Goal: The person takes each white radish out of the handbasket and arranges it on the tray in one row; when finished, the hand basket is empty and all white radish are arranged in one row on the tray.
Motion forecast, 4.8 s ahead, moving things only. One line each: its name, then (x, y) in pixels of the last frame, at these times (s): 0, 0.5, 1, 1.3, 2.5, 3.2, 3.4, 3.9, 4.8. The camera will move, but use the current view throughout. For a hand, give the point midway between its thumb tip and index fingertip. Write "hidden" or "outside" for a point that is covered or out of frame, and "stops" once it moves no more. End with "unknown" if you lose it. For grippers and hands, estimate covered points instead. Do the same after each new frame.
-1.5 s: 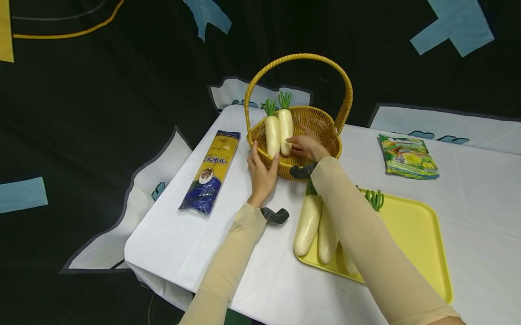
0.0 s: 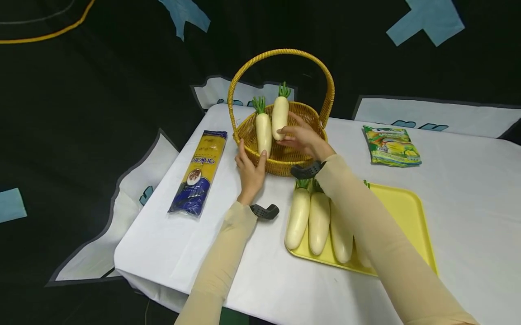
white radish with green top: (280, 116) (305, 113) (375, 158) (394, 194) (388, 231) stops
right hand: (278, 122) (305, 121) (377, 168) (396, 203) (387, 238) (388, 231) (391, 223) (365, 178) (278, 125)

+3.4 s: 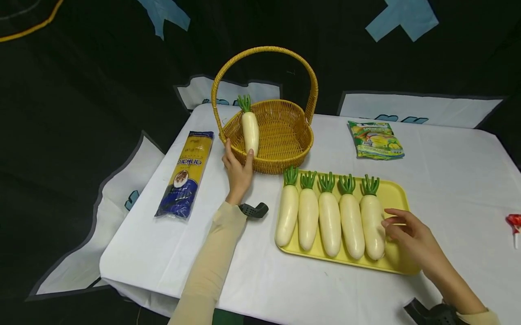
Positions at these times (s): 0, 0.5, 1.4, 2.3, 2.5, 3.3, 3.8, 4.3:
white radish with green top: (250, 131) (250, 131) (250, 131) (250, 132) (250, 132) (257, 130) (267, 120) (284, 115)
right hand: (376, 216) (350, 172) (264, 123) (243, 140) (242, 141) (246, 139) (253, 126) (272, 124)

